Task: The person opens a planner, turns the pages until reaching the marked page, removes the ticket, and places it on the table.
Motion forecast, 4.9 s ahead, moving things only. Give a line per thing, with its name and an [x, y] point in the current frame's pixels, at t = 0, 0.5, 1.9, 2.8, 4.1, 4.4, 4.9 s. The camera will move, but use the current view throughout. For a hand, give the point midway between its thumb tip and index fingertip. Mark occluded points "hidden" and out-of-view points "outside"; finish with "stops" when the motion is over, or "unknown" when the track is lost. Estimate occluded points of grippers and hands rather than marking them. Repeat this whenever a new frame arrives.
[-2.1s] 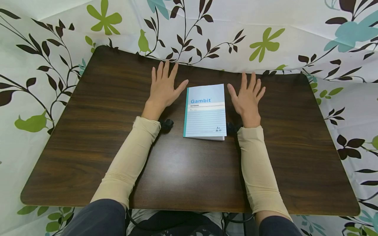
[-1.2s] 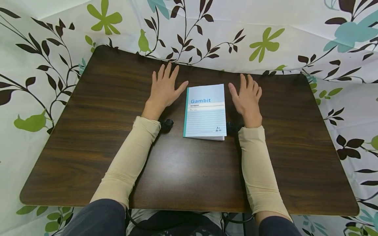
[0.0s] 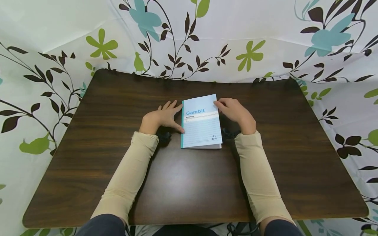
light blue Gambit notebook: [201, 122] [200, 121] [195, 124] [187, 123] [181, 123] stops
right hand: [215, 105] [215, 105] [188, 114] [197, 118] [209, 111] stops

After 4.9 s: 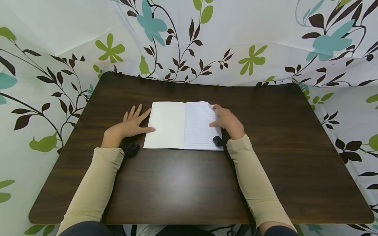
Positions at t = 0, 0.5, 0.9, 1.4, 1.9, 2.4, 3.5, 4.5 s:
right hand: [211, 116] [214, 115] [214, 122] [209, 109] [193, 103] [173, 108] [156, 118] [157, 116]

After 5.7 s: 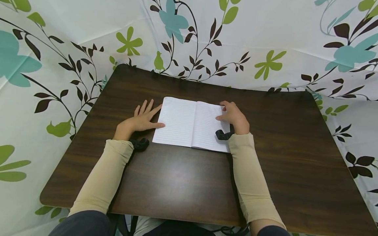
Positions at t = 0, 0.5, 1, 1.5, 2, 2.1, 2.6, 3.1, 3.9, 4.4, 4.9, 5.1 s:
right hand: [217, 110] [218, 112] [218, 111] [221, 109] [224, 105] [224, 105] [223, 105] [220, 98] [202, 95] [189, 97] [180, 102] [178, 103]

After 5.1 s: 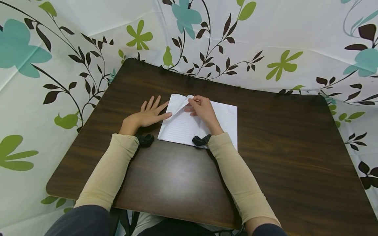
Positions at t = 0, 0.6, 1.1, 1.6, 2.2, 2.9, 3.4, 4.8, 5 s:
right hand: [186, 100] [184, 102] [184, 106] [196, 108] [214, 111] [223, 111] [224, 111] [234, 105] [234, 105]

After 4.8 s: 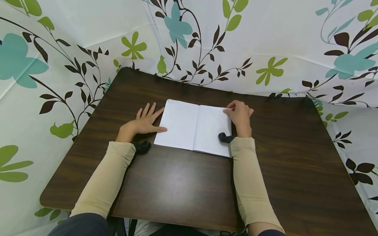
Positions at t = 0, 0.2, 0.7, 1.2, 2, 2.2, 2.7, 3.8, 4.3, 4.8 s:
right hand: [226, 109] [227, 108] [226, 107] [227, 109] [227, 107] [224, 104] [220, 101] [218, 110] [205, 108] [187, 111]

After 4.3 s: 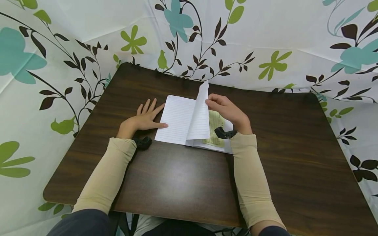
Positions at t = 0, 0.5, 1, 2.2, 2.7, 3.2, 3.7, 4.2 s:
right hand: [206, 104] [188, 107] [177, 112] [174, 115] [203, 110] [227, 119] [225, 118] [225, 117]

